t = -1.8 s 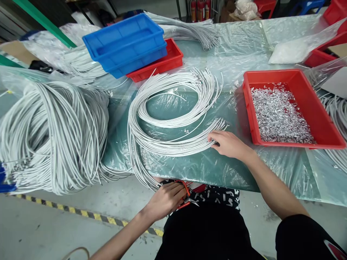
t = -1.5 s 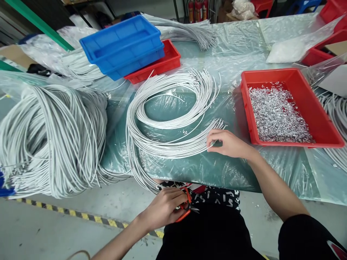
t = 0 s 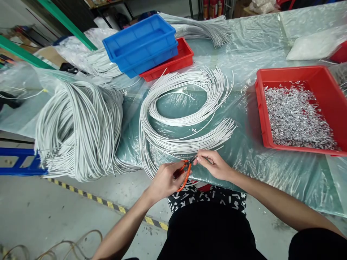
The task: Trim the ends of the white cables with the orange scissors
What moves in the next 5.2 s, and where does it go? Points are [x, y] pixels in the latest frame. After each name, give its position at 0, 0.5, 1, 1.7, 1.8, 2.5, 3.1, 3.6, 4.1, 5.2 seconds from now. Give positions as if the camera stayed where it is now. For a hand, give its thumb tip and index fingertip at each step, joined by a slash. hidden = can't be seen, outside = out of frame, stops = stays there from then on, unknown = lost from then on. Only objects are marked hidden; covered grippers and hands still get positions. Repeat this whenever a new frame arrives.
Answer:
orange-handled scissors: [185, 170] [186, 171] [186, 171] [186, 170] [185, 171] [185, 176] [188, 177] [185, 171] [185, 168] [184, 162]
white cable: [179, 156] [179, 157] [180, 157] [180, 157] [180, 158] [182, 159] [181, 156] [190, 159] stops
left hand: [188, 171]/[183, 176] [189, 171]/[183, 177] [190, 173]/[182, 178] [190, 172]/[184, 178] [188, 172]/[182, 178] [188, 176]/[184, 184] [192, 177]/[191, 183] [191, 166]/[192, 166] [195, 165]/[194, 165] [195, 162]/[192, 163]
right hand: [196, 157]/[193, 167] [196, 158]/[194, 168] [196, 158]/[196, 168] [196, 160]/[193, 169] [196, 160]/[193, 169] [194, 164]/[197, 169] [195, 162]/[198, 168] [195, 163]/[197, 167] [197, 162]/[199, 168] [195, 160]/[195, 163]

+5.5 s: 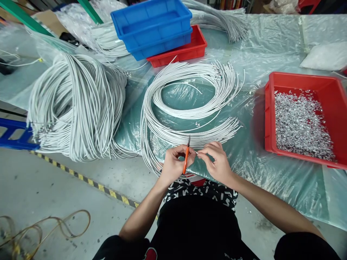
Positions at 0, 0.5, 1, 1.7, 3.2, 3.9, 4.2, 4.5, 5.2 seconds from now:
orange-handled scissors: [187, 155] [186, 155] [178, 145] [193, 139] [188, 193] [184, 158] stops
white cable: hidden hidden hidden hidden [188, 156] [194, 156] stops
left hand: [196, 157]/[194, 157] [195, 158]/[195, 156] [186, 142]/[184, 144] [201, 138]/[199, 140] [188, 188]/[191, 192] [190, 161]/[180, 163] [191, 162]/[181, 165] stops
right hand: [199, 152]/[199, 159] [198, 153]/[199, 165] [192, 163]/[192, 166] [215, 137]/[210, 143] [207, 145]/[203, 147] [201, 149]/[195, 156] [198, 152]/[194, 160] stops

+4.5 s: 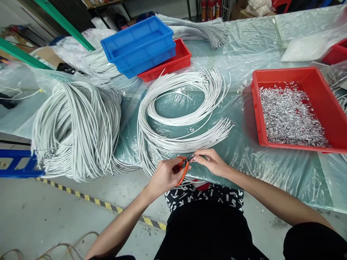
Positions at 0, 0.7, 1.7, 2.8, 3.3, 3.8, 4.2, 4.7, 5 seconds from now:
orange-handled scissors: [183, 165] [183, 165] [183, 169] [184, 173] [178, 170] [185, 164] stops
white cable: [190, 160] [191, 160] [174, 159] [177, 157] [188, 163] [190, 160] stops
left hand: [189, 167]/[182, 171] [189, 167]/[180, 173] [188, 170]/[184, 176] [189, 174]/[186, 181] [185, 168]/[184, 169] [193, 163]/[192, 160] [191, 162]/[192, 161] [190, 161]/[192, 159] [190, 162]/[190, 162]

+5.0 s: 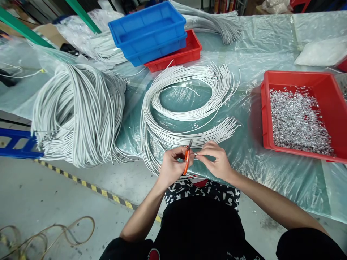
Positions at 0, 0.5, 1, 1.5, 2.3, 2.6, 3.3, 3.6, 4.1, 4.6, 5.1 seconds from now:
orange-handled scissors: [188, 157] [188, 155] [189, 155] [182, 157] [190, 162] [190, 163] [190, 122] [186, 123] [186, 158] [186, 184] [187, 186]
white cable: [195, 157] [195, 157] [197, 160] [191, 161] [197, 159] [195, 158] [187, 162] [189, 162] [199, 150] hidden hidden
left hand: [194, 158]/[193, 157] [195, 156]/[193, 157] [196, 156]/[194, 157] [189, 157]/[189, 157] [189, 161]/[191, 161] [188, 161]/[190, 162] [195, 123]/[192, 127] [193, 123]/[191, 126] [189, 157]/[191, 156] [181, 181]/[182, 188] [184, 181]/[188, 185]
right hand: [196, 155]/[195, 158] [196, 155]/[195, 158] [198, 152]/[197, 158] [194, 158]/[196, 160] [194, 159]/[199, 162] [193, 158]/[198, 161] [198, 149]/[200, 153] [201, 147]/[203, 152] [206, 142]/[204, 147] [220, 140]/[218, 142] [212, 142]/[211, 144]

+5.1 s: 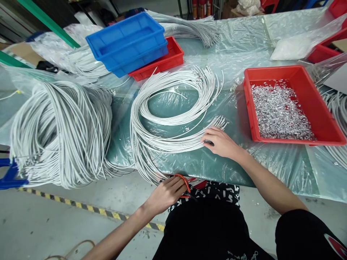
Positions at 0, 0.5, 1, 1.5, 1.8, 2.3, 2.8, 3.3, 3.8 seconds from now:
orange-handled scissors: [185, 189] [171, 171] [174, 168] [177, 171] [178, 171] [177, 169] stops
white cable: [194, 149] [176, 157] [180, 158] [178, 157] stops
left hand: [181, 186]/[185, 189] [172, 171]/[176, 168] [176, 170]/[172, 172] [179, 171]/[172, 178] [179, 171]/[173, 178] [178, 171]/[172, 178] [180, 171]/[172, 178] stops
right hand: [204, 142]/[203, 145] [192, 150]/[193, 150] [188, 156]/[187, 162] [186, 162]/[187, 164] stops

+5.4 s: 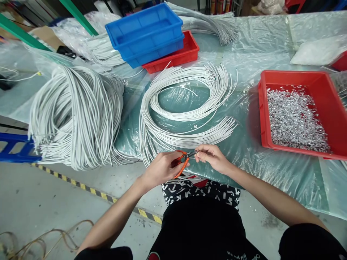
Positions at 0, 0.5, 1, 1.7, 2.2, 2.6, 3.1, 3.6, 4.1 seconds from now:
orange-handled scissors: [184, 159] [188, 155] [188, 155] [189, 153] [188, 153] [186, 153] [178, 156] [172, 155] [172, 156]
white cable: [192, 153] [197, 152] [196, 152] [197, 151] [199, 150] [198, 150] [196, 153] stops
left hand: [187, 162]/[180, 168] [197, 156]/[197, 153] [196, 157]/[196, 154] [194, 155]/[193, 157] [199, 154]/[198, 153] [195, 153]/[197, 149] [187, 159]/[185, 166] [181, 160]/[180, 162] [180, 160]/[185, 164]

